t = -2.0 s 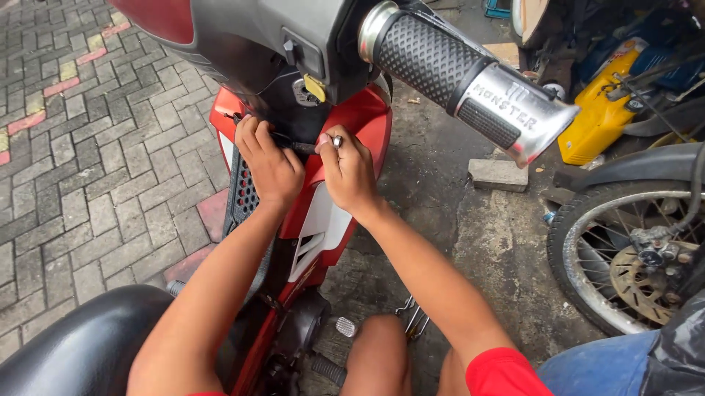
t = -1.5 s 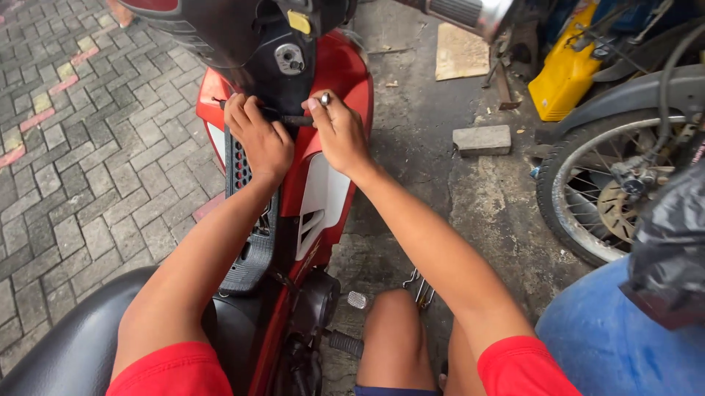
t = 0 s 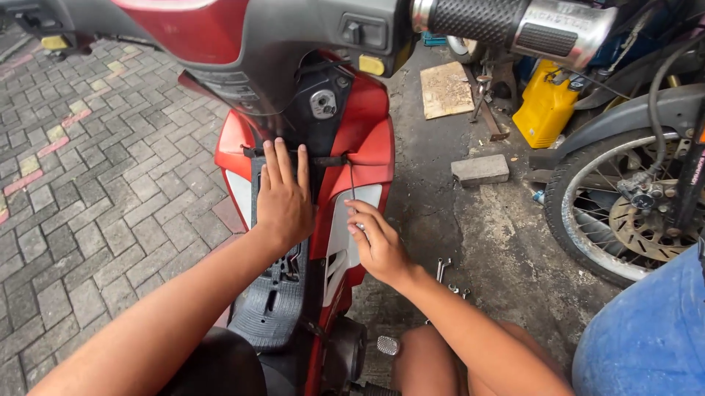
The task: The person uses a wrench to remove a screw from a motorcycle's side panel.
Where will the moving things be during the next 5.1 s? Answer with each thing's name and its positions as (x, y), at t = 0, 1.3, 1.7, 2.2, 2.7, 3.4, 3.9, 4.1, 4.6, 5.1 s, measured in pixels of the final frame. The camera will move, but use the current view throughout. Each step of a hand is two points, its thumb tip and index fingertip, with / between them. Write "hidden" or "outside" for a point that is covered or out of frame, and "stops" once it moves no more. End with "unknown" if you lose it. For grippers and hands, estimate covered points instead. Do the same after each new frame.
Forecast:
silver offset ring wrench: (354, 196) (381, 166) (377, 168) (377, 173) (374, 172) (368, 164) (355, 155) (350, 169) (356, 167) (356, 201)
left hand: (315, 208)/(299, 146) (314, 218)/(316, 164) (314, 217)/(320, 165) stops
right hand: (350, 224)/(347, 221) (378, 166)/(368, 167) (372, 173)/(360, 170) (376, 177)/(363, 173) (371, 175)/(358, 173) (361, 163)/(352, 169) (347, 158)/(345, 159) (343, 166)/(342, 171) (353, 165)/(348, 168) (351, 205)/(347, 198)

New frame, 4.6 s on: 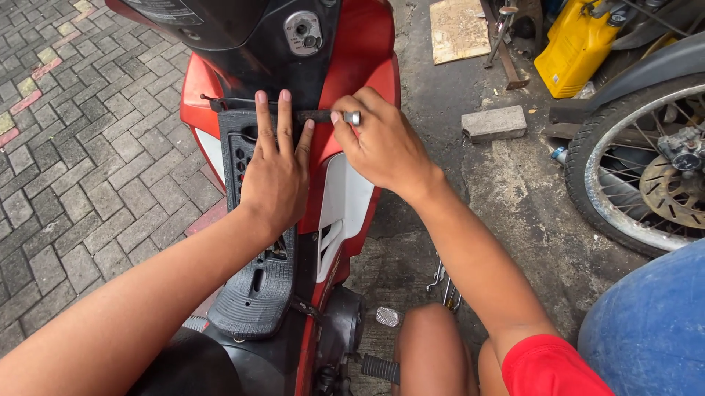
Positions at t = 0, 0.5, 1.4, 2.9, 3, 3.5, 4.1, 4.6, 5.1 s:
silver offset ring wrench: (346, 117) (348, 161) (377, 135) (347, 84) (349, 90) (345, 166) (367, 159) (383, 109) (369, 103)
left hand: (292, 181)/(306, 121) (290, 181)/(305, 122) (291, 181)/(305, 120) (298, 165)/(307, 118) (299, 164)/(306, 119) (294, 175)/(304, 123) stops
right hand: (341, 114)/(335, 118) (342, 167)/(336, 158) (370, 138)/(367, 139) (336, 91)/(332, 91) (336, 97)/(334, 101) (328, 175)/(333, 168) (351, 171)/(351, 162) (379, 98)/(368, 118) (357, 95)/(350, 113)

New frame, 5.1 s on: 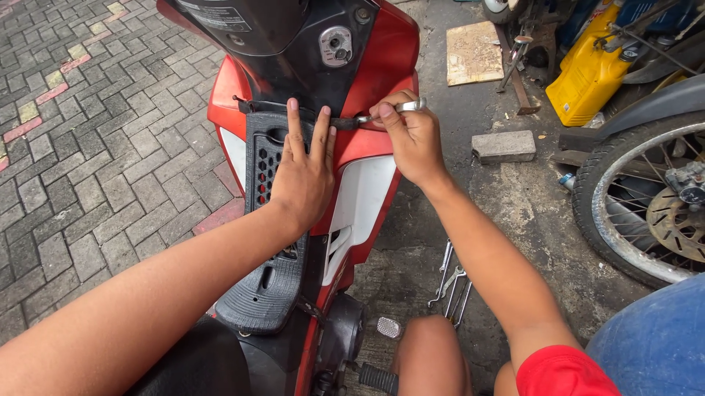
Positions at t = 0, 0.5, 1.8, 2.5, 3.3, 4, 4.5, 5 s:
silver offset ring wrench: (393, 110) (356, 136) (361, 130) (386, 109) (376, 107) (372, 169) (413, 110) (383, 97)
right hand: (383, 102)/(374, 118) (340, 129)/(345, 136) (350, 128)/(355, 130) (373, 104)/(368, 113) (360, 103)/(358, 115) (356, 172)/(358, 167) (418, 99)/(401, 107) (380, 87)/(366, 102)

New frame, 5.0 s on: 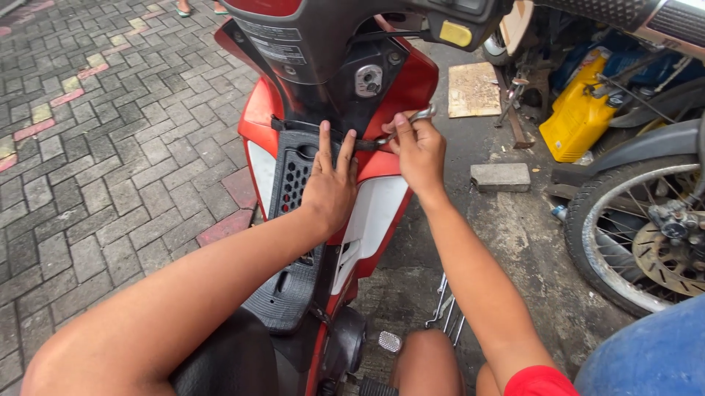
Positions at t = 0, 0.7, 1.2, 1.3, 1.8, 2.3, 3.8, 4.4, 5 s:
silver offset ring wrench: (405, 125) (399, 125) (401, 123) (397, 127) (412, 133) (404, 120) (421, 148) (412, 126) (397, 134)
right hand: (403, 117)/(390, 128) (389, 115)/(381, 133) (387, 118)/(382, 130) (380, 121)/(378, 136) (401, 122)/(390, 136) (394, 114)/(386, 127) (420, 139)/(402, 143) (411, 117)/(397, 127) (393, 132)/(379, 141)

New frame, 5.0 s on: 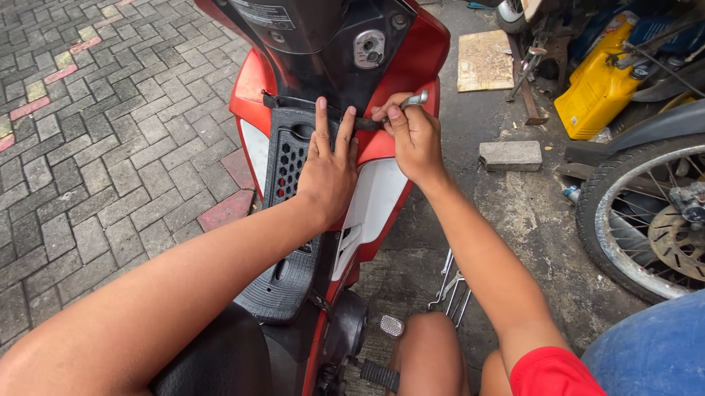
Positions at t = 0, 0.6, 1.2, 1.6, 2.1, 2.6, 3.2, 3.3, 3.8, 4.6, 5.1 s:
silver offset ring wrench: (401, 108) (390, 170) (425, 104) (406, 102) (409, 102) (412, 96) (407, 101) (407, 98) (403, 133) (421, 136) (425, 86)
right hand: (396, 105)/(381, 116) (381, 170)/(371, 160) (423, 98)/(407, 100) (399, 100)/(386, 97) (395, 104)/(388, 103) (401, 97)/(394, 97) (390, 110)/(389, 113) (388, 111)/(388, 111) (389, 124)/(387, 122) (399, 131)/(395, 130) (404, 100)/(398, 102)

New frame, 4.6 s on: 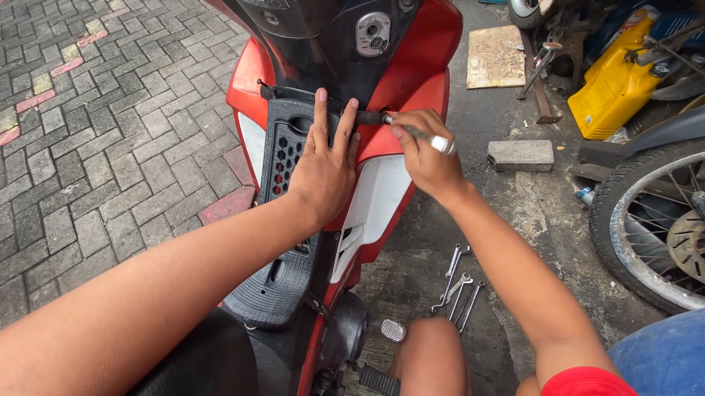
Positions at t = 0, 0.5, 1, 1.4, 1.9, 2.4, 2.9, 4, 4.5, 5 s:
silver offset ring wrench: (419, 133) (425, 80) (402, 86) (380, 135) (458, 89) (455, 103) (487, 82) (411, 46) (423, 37) hidden
left hand: (332, 170)/(352, 132) (335, 174)/(351, 134) (337, 168)/(352, 133) (336, 169)/(351, 133) (349, 160)/(355, 128) (384, 158)/(382, 158) (365, 158)/(360, 148) (342, 144)/(341, 70) (320, 92)/(316, 10) (331, 81)/outside
right hand: (395, 127)/(392, 126) (403, 94)/(397, 96) (382, 101)/(380, 99) (373, 127)/(379, 125) (429, 95)/(419, 99) (434, 114)/(420, 111) (512, 58)/(498, 62) (410, 26)/(400, 49) (405, 4)/(381, 43) outside

